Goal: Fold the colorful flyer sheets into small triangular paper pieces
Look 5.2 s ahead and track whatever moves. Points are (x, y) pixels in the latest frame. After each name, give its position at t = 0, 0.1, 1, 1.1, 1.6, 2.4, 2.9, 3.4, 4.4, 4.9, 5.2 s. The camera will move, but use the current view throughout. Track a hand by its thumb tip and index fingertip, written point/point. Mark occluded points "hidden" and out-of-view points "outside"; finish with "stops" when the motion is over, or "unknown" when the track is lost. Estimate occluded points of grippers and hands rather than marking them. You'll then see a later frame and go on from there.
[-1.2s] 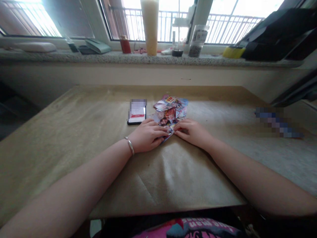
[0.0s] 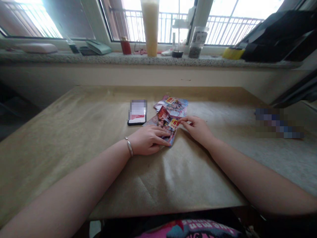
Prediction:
left hand: (160, 145)/(172, 147) (159, 145)/(172, 147) (161, 140)/(173, 140) (161, 140)/(172, 140) (163, 141)/(174, 141) (164, 141)/(174, 139) (162, 138)/(171, 124) (163, 140)/(171, 117) (167, 145)/(170, 115) (166, 142)/(168, 113) (166, 146)/(168, 115)
right hand: (182, 122)/(178, 122) (182, 122)/(179, 121) (181, 123)/(182, 113) (180, 123)/(181, 116) (179, 125)/(178, 118) (175, 127)/(178, 118) (175, 130)/(176, 118) (175, 134)/(172, 121) (173, 129)/(175, 124) (176, 130)/(174, 128) (176, 129)/(175, 125)

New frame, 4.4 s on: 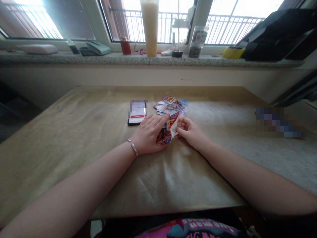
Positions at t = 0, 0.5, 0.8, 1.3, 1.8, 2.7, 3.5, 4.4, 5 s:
left hand: (167, 145)/(169, 115) (166, 142)/(168, 113) (166, 146)/(168, 115) (166, 136)/(166, 113) (168, 136)/(167, 113) (166, 134)/(166, 114) (167, 133)/(166, 121) (165, 129)/(164, 130) (169, 131)/(167, 129)

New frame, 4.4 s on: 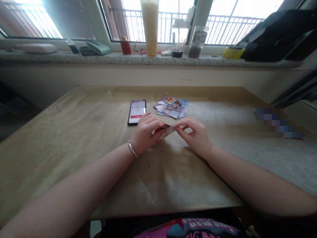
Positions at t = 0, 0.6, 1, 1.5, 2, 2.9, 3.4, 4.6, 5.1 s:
colorful creased flyer sheet: (166, 130) (167, 127) (168, 127) (167, 128) (166, 129) (167, 130) (166, 131) (172, 116) (170, 117)
left hand: (165, 129)/(164, 130) (169, 131)/(167, 129) (168, 130)/(167, 130) (170, 133)/(170, 130) (167, 130)/(169, 131) (170, 133)/(170, 128) (164, 125)/(165, 125) (164, 127)/(166, 128) (168, 130)/(168, 129)

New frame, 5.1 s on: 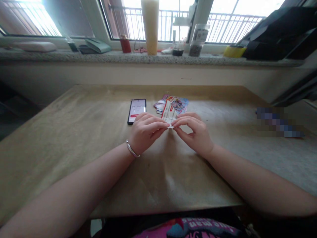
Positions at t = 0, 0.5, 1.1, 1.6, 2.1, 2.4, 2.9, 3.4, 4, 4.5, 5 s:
colorful creased flyer sheet: (170, 116) (171, 117) (171, 120) (170, 122) (170, 123) (171, 123) (170, 124) (170, 123) (170, 118) (170, 119) (172, 120)
left hand: (168, 129)/(168, 128) (168, 128)/(169, 127) (169, 128)/(167, 130) (170, 130)/(166, 133) (169, 130)/(164, 134) (168, 130)/(163, 134) (169, 130)/(164, 134) (167, 129)/(163, 132) (165, 128)/(165, 130) (165, 126)/(164, 128) (166, 127)/(168, 127)
right hand: (175, 128)/(174, 129) (174, 127)/(172, 128) (172, 127)/(172, 129) (173, 128)/(172, 129) (172, 129)/(173, 130) (174, 128)/(174, 129) (173, 129)/(173, 130) (174, 127)/(174, 125) (175, 125)/(176, 123) (174, 125)/(173, 120) (174, 127)/(171, 127)

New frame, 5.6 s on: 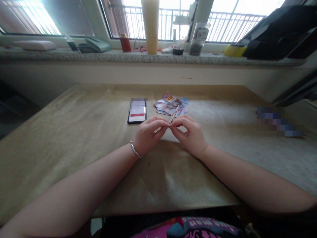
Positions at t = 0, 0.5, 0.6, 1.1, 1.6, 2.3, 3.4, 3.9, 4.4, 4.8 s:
colorful creased flyer sheet: (173, 118) (167, 117) (167, 117) (166, 117) (168, 126) (170, 126) (167, 122) (169, 125) (170, 128) (171, 129)
left hand: (167, 127)/(171, 127) (163, 123)/(165, 123) (162, 124)/(166, 124) (156, 124)/(160, 113) (157, 126)/(163, 121) (161, 136)/(167, 120) (161, 127)/(162, 109) (163, 133)/(164, 112) (162, 138)/(165, 131) (157, 136)/(165, 133)
right hand: (172, 127)/(170, 128) (174, 126)/(175, 120) (174, 126)/(178, 117) (181, 121)/(181, 119) (181, 127)/(178, 133) (183, 125)/(180, 128) (179, 132)/(176, 132) (181, 127)/(178, 128) (184, 129)/(177, 131) (187, 135)/(178, 135)

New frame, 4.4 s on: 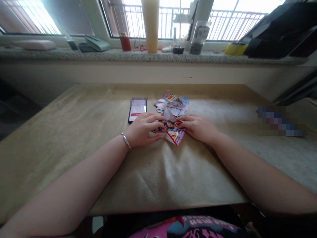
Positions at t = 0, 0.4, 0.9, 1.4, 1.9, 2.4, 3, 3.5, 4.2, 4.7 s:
left hand: (162, 137)/(165, 130) (157, 134)/(166, 132) (156, 138)/(166, 134) (160, 137)/(167, 125) (157, 135)/(163, 128) (162, 133)/(161, 127) (164, 131)/(166, 123) (163, 129)/(168, 122) (166, 132)/(168, 122) (166, 128)/(165, 121)
right hand: (184, 128)/(178, 129) (187, 134)/(179, 134) (185, 133)/(179, 136) (184, 132)/(179, 133) (182, 133)/(177, 122) (180, 134)/(177, 124) (178, 130)/(178, 125) (176, 130)/(175, 123) (176, 128)/(175, 125) (174, 128)/(172, 121)

